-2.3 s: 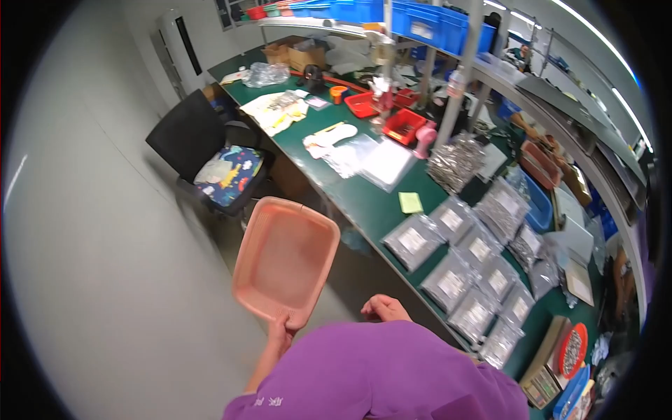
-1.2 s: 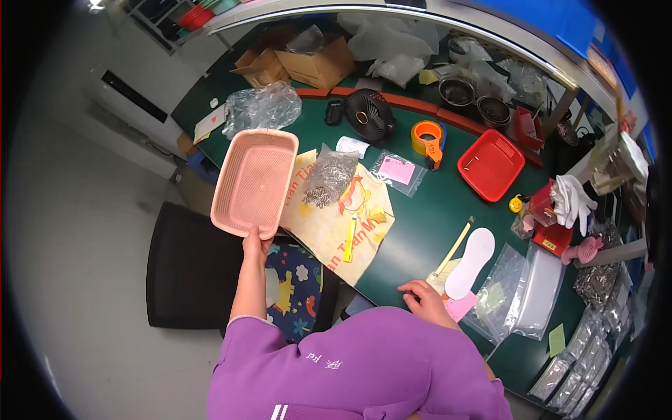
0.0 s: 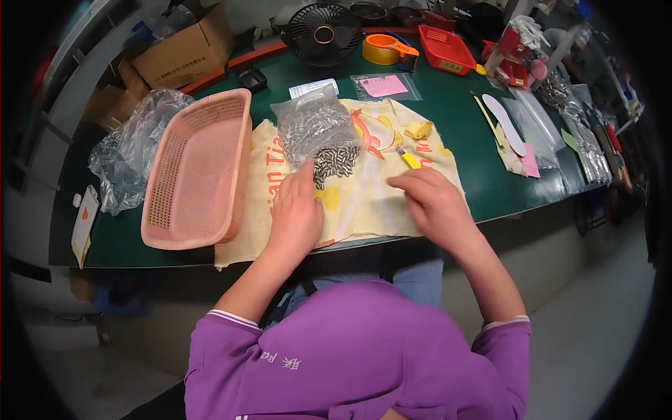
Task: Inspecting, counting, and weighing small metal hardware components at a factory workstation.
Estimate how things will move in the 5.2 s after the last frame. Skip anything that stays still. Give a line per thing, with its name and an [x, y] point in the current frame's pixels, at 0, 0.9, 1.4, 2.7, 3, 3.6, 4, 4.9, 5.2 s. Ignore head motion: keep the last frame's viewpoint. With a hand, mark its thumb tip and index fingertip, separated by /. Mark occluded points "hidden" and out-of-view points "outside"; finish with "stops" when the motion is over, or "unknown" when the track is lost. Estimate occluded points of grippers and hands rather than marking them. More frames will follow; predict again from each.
left hand: [312, 201]/[305, 161] [319, 220]/[309, 169] [324, 219]/[322, 196] [307, 222]/[302, 218] [313, 229]/[305, 224] [317, 230]/[316, 220] [315, 230]/[315, 220] [310, 237]/[303, 225] [309, 235]/[304, 225]
right hand: [410, 196]/[396, 183] [376, 197]/[365, 188] [358, 207]/[357, 201] [348, 213]/[349, 206] [336, 222]/[340, 214] [337, 224]/[335, 215] [339, 227]/[339, 221] [334, 235]/[331, 226] [333, 236]/[329, 227]

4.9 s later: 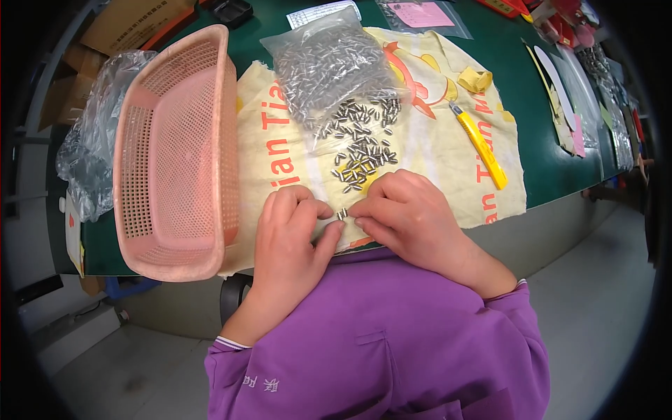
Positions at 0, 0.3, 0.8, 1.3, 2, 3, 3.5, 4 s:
few small metal pins: [342, 214] [342, 214] [356, 214] [355, 214] [357, 220] [352, 224] [195, 176] [178, 163]
left hand: [333, 225]/[324, 213] [333, 224]/[325, 214] [344, 224]/[338, 217] [345, 221]/[343, 208] [344, 224]/[344, 214] [351, 232]/[351, 197] [183, 204]/[169, 174] [343, 199]/[349, 152]
right hand: [366, 224]/[363, 214] [365, 224]/[360, 215] [378, 219]/[375, 212] [370, 219]/[373, 210] [371, 224]/[374, 216] [372, 230]/[366, 220] [372, 194]/[372, 183] [368, 200]/[370, 186]

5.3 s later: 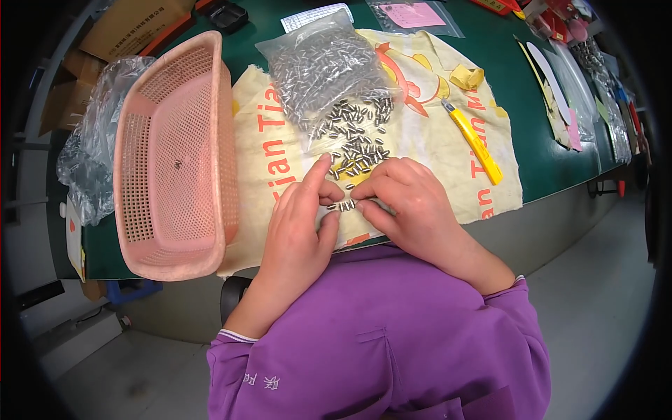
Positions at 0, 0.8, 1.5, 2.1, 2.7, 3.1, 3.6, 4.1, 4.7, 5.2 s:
row of small metal pins: [344, 206] [344, 206] [333, 209] [331, 210] [344, 210] [347, 211] [347, 213] stops
left hand: [331, 214]/[327, 155] [318, 215]/[313, 155] [314, 223]/[303, 160] [316, 224]/[306, 159] [331, 225]/[323, 158] [337, 223]/[331, 156] [337, 223]/[333, 159] [335, 227]/[331, 164] stops

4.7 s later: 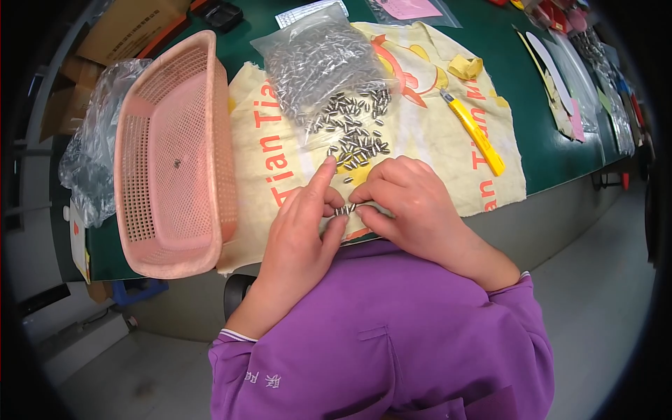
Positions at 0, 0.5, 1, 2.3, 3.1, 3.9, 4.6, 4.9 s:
row of small metal pins: [345, 209] [345, 212] [340, 212] [339, 222] [343, 224] [348, 224] hidden hidden
left hand: [336, 221]/[333, 157] [337, 224]/[332, 159] [326, 223]/[311, 160] [329, 230]/[312, 162] [335, 230]/[312, 166] [341, 231]/[335, 175] [196, 216]/[163, 173] [217, 235]/[194, 190]
right hand: [364, 211]/[362, 200] [366, 212]/[362, 203] [364, 212]/[366, 208] [355, 226]/[354, 215] [353, 230]/[355, 219] [353, 231]/[354, 218] [385, 178]/[380, 164] [373, 175]/[369, 162]

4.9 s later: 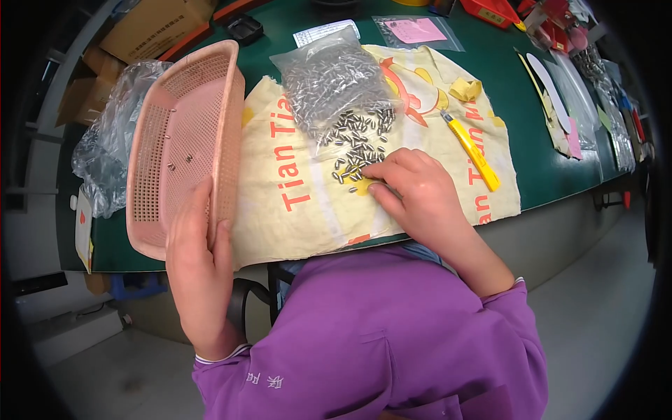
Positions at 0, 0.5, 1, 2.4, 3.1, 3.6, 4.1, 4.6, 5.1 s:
row of small metal pins: hidden [350, 192] [352, 208] [348, 209] [353, 214] stops
left hand: [229, 232]/[212, 187] [341, 208]/[347, 158] [340, 220]/[344, 168] [329, 220]/[329, 163] [335, 228]/[332, 168] [335, 224]/[333, 161] [338, 229]/[339, 167] [336, 229]/[329, 165] [337, 228]/[336, 166]
right hand: [377, 187]/[373, 175] [367, 201]/[362, 188] [374, 218]/[372, 203] [360, 217]/[355, 204] [366, 221]/[366, 205] [370, 222]/[370, 207] [368, 220]/[366, 209] stops

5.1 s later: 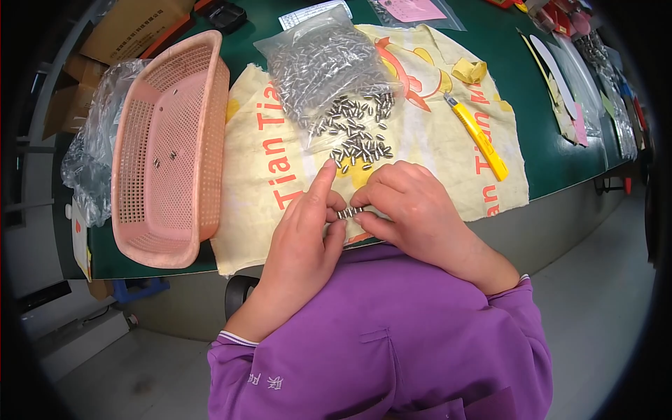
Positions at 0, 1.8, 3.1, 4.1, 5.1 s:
row of small metal pins: [350, 212] [335, 218] [348, 214] [347, 225] [347, 224]
left hand: [336, 224]/[331, 159] [317, 236]/[306, 223] [329, 232]/[322, 205] [337, 232]/[322, 172] [341, 239]/[332, 180]

